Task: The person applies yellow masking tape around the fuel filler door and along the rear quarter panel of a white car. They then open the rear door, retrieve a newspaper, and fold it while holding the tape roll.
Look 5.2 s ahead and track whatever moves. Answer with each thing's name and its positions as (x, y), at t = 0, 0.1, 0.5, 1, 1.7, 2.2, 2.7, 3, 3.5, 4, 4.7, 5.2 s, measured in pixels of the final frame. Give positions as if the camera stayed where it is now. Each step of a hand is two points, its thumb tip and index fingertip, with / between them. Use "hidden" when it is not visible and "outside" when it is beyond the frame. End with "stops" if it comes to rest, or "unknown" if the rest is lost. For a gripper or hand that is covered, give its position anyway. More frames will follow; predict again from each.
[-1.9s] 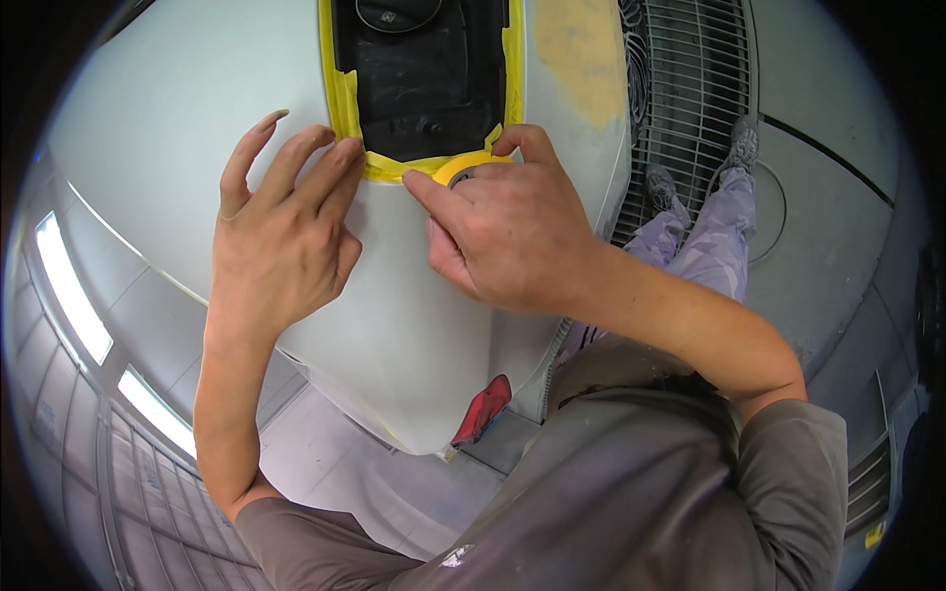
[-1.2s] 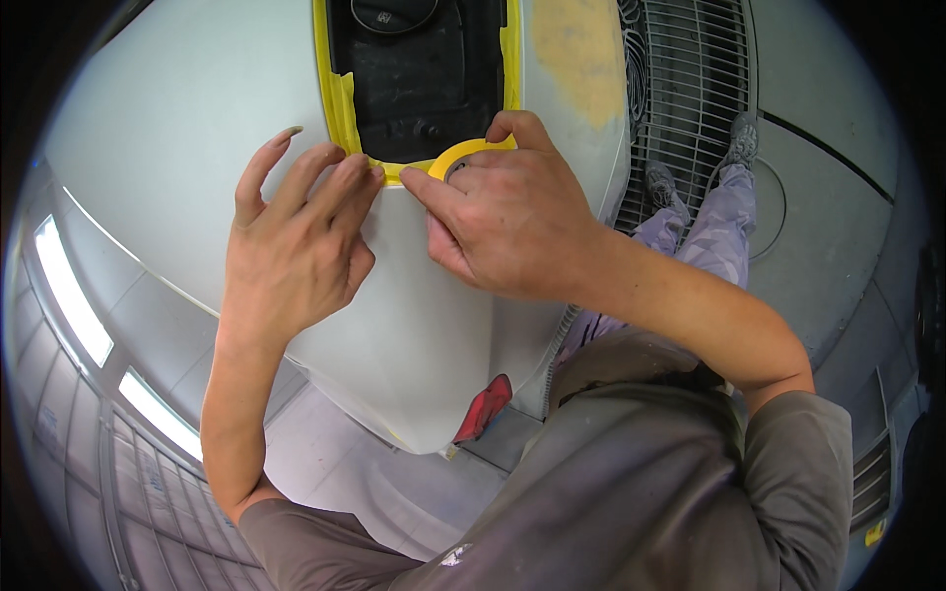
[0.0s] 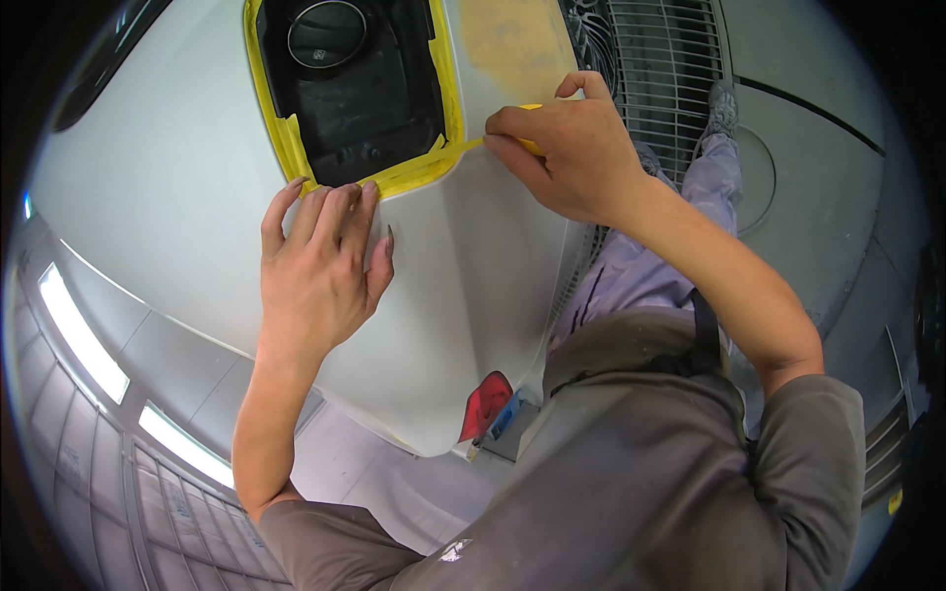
yellow masking tape roll: (532, 130) (531, 131) (506, 113) (477, 112) (490, 71) (502, 39) outside hidden hidden (479, 110) (486, 91) (699, 107)
white fuel filler door: hidden hidden hidden hidden hidden hidden hidden hidden outside (353, 105) (343, 106) (333, 98)
left hand: (376, 234)/(366, 193) (380, 236)/(370, 190) (436, 206)/(437, 162) (462, 202)/(443, 154) (454, 199)/(447, 154) (454, 170)/(447, 145) (464, 181)/(448, 142) (466, 165)/(453, 122) (593, 314)/(603, 280) (582, 330)/(583, 308) (591, 295)/(593, 269) (640, 234)/(641, 203)
right hand: (497, 143)/(504, 145) (496, 147)/(506, 149) (485, 136)/(493, 139) (474, 137)/(468, 137) (472, 137)/(471, 139) (484, 84)/(477, 73) (448, 76)/(451, 67) (480, 20)/(459, 1) unknown

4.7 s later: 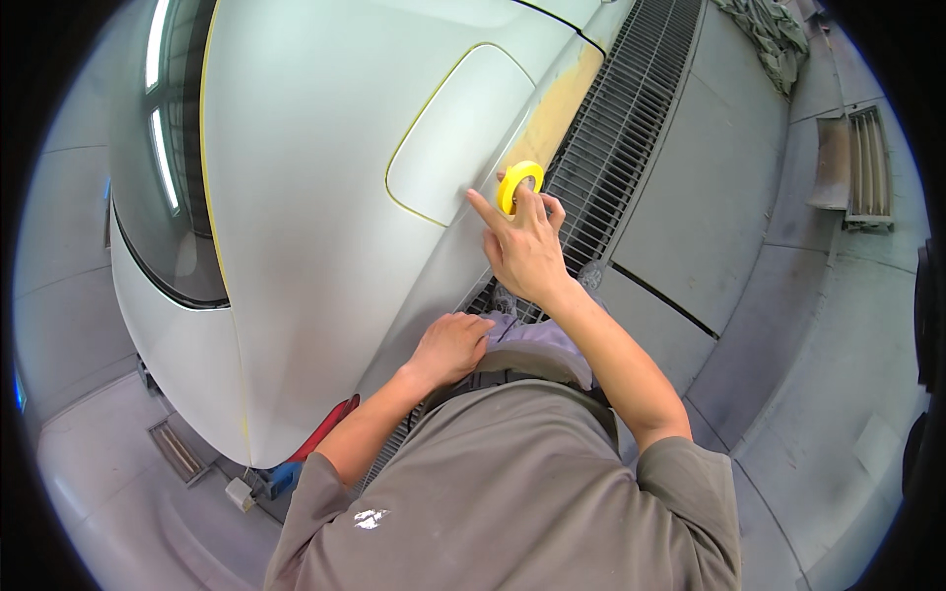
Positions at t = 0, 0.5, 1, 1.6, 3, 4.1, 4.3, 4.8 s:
yellow masking tape roll: (519, 186) (602, 246) (690, 210) hidden (737, 116) hidden hidden hidden
white rear car door: (569, 12) (569, 12) (569, 12) (569, 12) (569, 12) outside outside outside
left hand: (484, 341)/(490, 325) (546, 299)/(552, 283) (646, 215)/(651, 203) (751, 193)/(747, 191) (612, 226)/(611, 228) (590, 28)/(556, 15) (606, 27)/(572, 13) (753, 142)/(745, 130)
right hand: (497, 234)/(475, 197) (600, 279)/(579, 267) (691, 243)/(675, 231) (783, 138)/(765, 127) (753, 150)/(753, 154) (771, 128)/(773, 135) (777, 158)/(778, 163) (775, 159)/(773, 161)

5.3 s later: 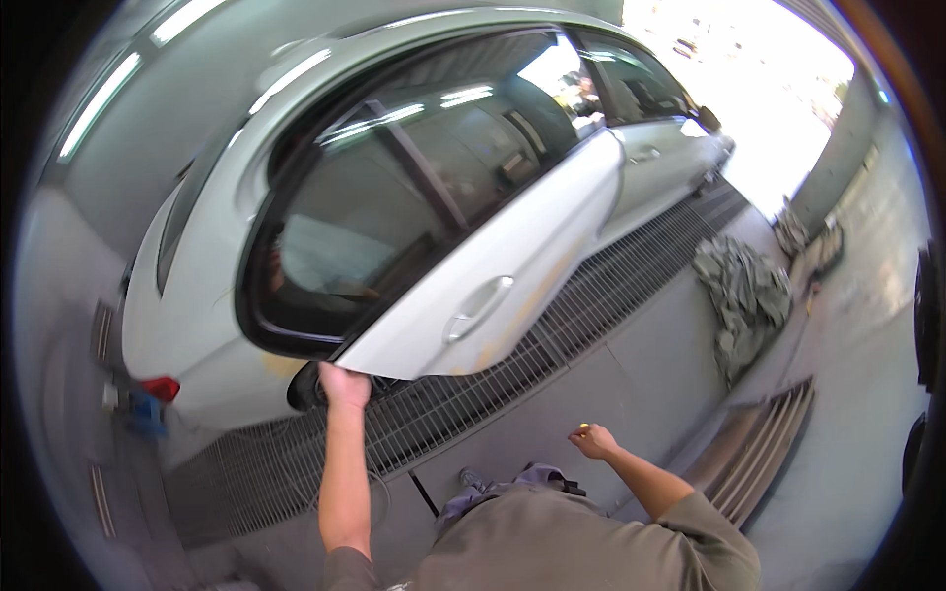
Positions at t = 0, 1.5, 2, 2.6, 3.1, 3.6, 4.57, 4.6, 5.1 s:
yellow masking tape roll: (584, 430) hidden outside (488, 364) (495, 558) outside (524, 586) (525, 587) outside
white rear car door: (451, 259) hidden (659, 313) (707, 463) stops
slim metal utility knife: hidden hidden hidden (465, 269) (510, 563) outside outside outside hidden
left hand: (327, 347)/(344, 333) (404, 72)/(406, 67) unknown

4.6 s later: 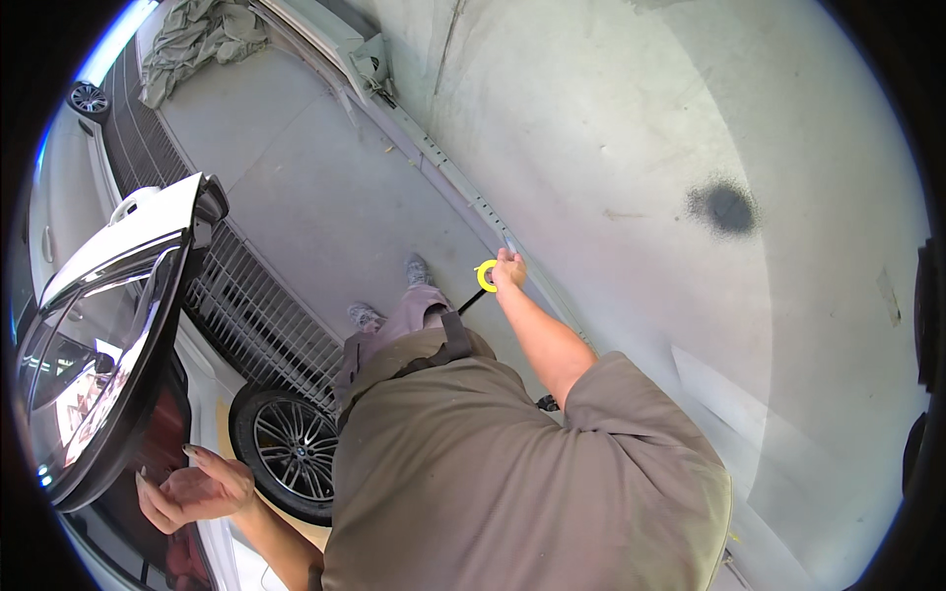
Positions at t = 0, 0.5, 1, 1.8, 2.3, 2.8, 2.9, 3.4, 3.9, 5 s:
yellow masking tape roll: (491, 275) (500, 270) (496, 259) hidden hidden hidden hidden hidden (492, 255) hidden
left hand: (177, 443)/(137, 477) (187, 431)/(143, 462) (191, 433)/(148, 456) (190, 430)/(148, 448) (193, 430)/(152, 445) (200, 428)/(158, 439) (203, 427)/(160, 438) (214, 429)/(168, 433) (225, 428)/(181, 429) (352, 396)/(330, 367)
right hand: (501, 246)/(505, 253) (518, 243)/(506, 258) (508, 232)/(504, 248) (506, 236)/(511, 247) (507, 235)/(512, 246) (507, 236)/(512, 247) (507, 236)/(512, 247) (498, 222)/(503, 238) (494, 222)/(498, 241) (385, 401)/(353, 392)

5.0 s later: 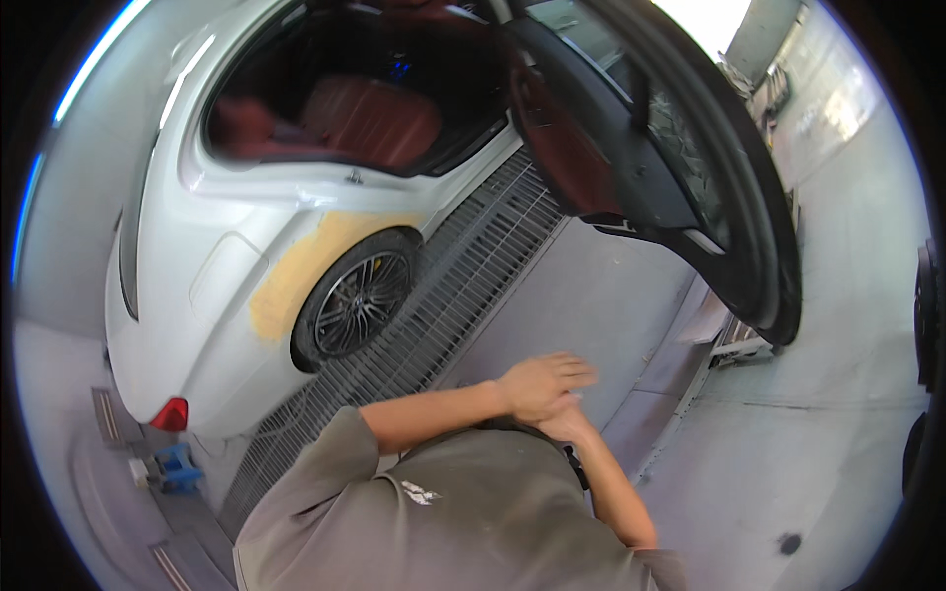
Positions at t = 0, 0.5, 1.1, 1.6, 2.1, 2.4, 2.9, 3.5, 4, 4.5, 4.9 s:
yellow masking tape roll: hidden (689, 369) (871, 271) (881, 252) (875, 250) (875, 259) (877, 285) (395, 360) (397, 398) (450, 415) (545, 430)
white rear car door: (643, 170) (643, 170) (627, 130) (661, 134) (654, 136) (639, 116) (655, 141) (612, 126) stops
slim metal utility knife: hidden hidden hidden hidden hidden hidden hidden (371, 379) (337, 396) (369, 390) hidden
left hand: (564, 393)/(576, 367) (425, 402)/(423, 395) (402, 406)/(399, 405) (416, 380)/(415, 377) (432, 373)/(434, 360) (434, 380)/(429, 359) (395, 437)/(390, 421) (373, 390)/(370, 372) (358, 398)/(348, 391) (388, 387)/(377, 367) (665, 382)/(701, 315)
right hand: (529, 417)/(527, 384) (688, 371)/(701, 346) (822, 215)/(855, 223) (835, 214)/(858, 215) (825, 214)/(850, 216) (831, 209)/(853, 204) (813, 216)/(846, 209) (398, 423)/(380, 409) (408, 448)/(382, 437) (456, 423)/(436, 400) (539, 432)/(527, 415)

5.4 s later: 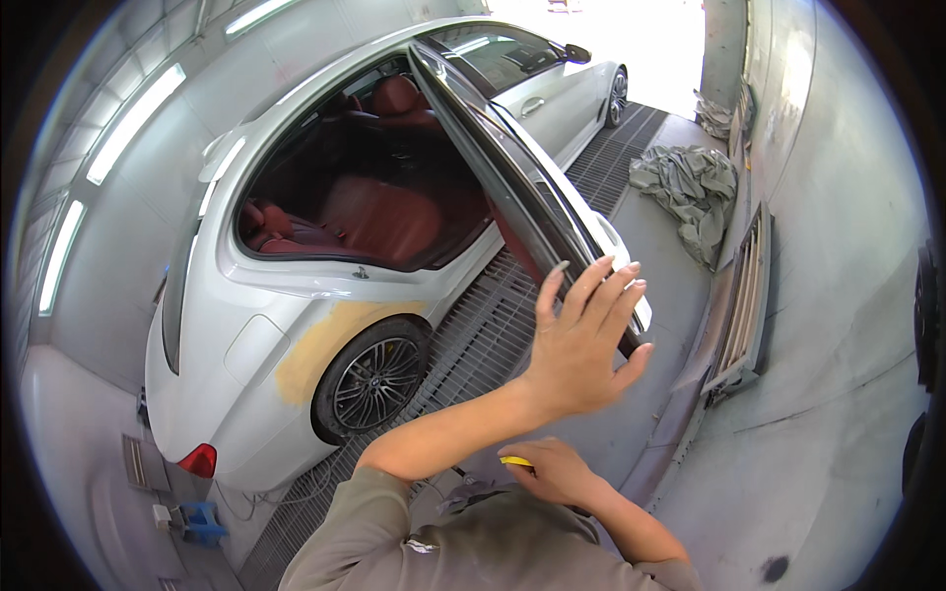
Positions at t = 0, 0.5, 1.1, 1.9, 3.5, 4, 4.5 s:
yellow masking tape roll: (517, 462) (514, 470) (515, 413) (522, 241) (677, 211) (665, 263) (677, 275)
white rear car door: (532, 192) (495, 238) (381, 236) (385, 227) (542, 43) stops
white front car door: (535, 86) (535, 86) (535, 86) (535, 86) (646, 105) (678, 100) hidden
left hand: (639, 350)/(640, 290) (476, 362)/(474, 342) (237, 306)/(223, 290) (219, 279)/(201, 288) (610, 37)/(607, 15) (725, 43)/(721, 26) unknown
right hand: (511, 469)/(503, 454) (509, 473)/(501, 462) (509, 416)/(506, 410) (512, 222)/(515, 230) (668, 198)/(672, 200) (663, 247)/(663, 255) (674, 260)/(672, 269)

